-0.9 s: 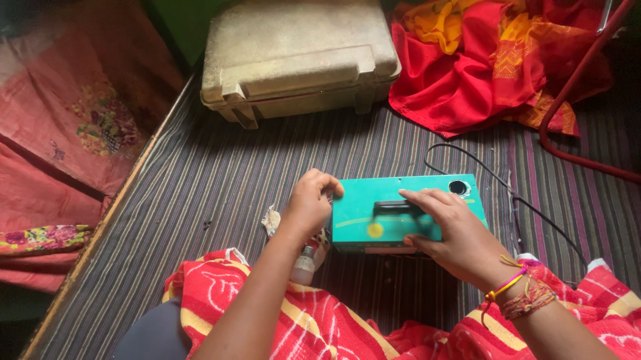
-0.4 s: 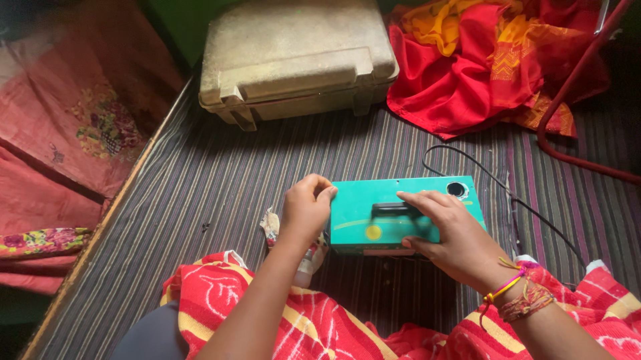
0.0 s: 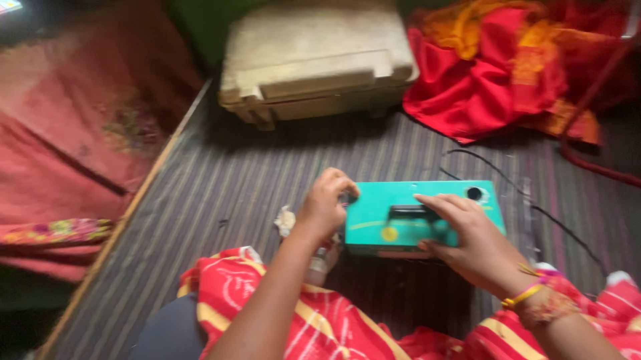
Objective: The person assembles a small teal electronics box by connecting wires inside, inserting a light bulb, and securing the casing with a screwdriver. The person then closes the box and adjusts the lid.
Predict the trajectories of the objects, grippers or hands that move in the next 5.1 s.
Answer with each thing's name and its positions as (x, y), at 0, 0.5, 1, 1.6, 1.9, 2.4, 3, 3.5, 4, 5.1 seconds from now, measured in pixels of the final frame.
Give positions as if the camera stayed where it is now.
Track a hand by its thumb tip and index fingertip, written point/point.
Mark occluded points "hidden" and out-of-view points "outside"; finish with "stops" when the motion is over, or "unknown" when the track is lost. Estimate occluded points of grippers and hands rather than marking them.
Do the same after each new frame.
small black screw: hidden hidden hidden hidden hidden hidden (443, 221) (462, 228) (466, 228) (413, 185)
bunch of small black screws: (223, 222) hidden hidden hidden hidden (496, 227) (493, 216) (497, 215) hidden hidden
left hand: (346, 198)/(355, 192) (225, 215)/(211, 216) (218, 223)/(213, 224) (231, 229)/(228, 231) (259, 180)/(257, 178) (453, 228)/(458, 222) (433, 214)/(435, 207) (453, 226)/(455, 222) (461, 238)/(458, 225) (415, 185)/(411, 180)
right hand: (420, 246)/(416, 194) (417, 241)/(414, 190) (419, 244)/(413, 192) (415, 240)/(412, 189) (420, 216)/(428, 169) (490, 184)/(424, 201) (506, 176)/(426, 189) (500, 174)/(428, 190) (483, 188)/(459, 192) (459, 199)/(448, 198)

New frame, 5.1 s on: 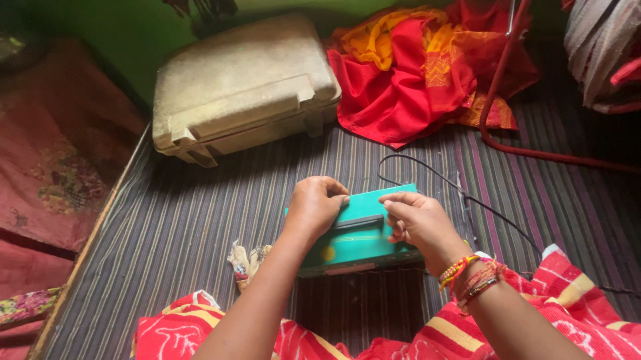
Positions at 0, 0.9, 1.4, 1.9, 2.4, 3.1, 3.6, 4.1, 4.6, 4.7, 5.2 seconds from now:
left hand: (347, 198)/(345, 194) (347, 198)/(345, 194) (346, 201)/(348, 191) (345, 199)/(351, 190) (347, 198)/(344, 195) (345, 204)/(352, 192) (349, 194)/(340, 195) (336, 194)/(344, 182) (348, 202)/(344, 197) (345, 200)/(344, 198) (331, 185)/(333, 181)
right hand: (387, 204)/(379, 205) (385, 205)/(378, 204) (383, 207)/(377, 202) (383, 206)/(376, 201) (382, 206)/(377, 199) (382, 204)/(377, 198) (382, 204)/(377, 198) (382, 205)/(378, 198) (398, 189)/(385, 195) (400, 189)/(386, 195) (432, 173)/(389, 181)

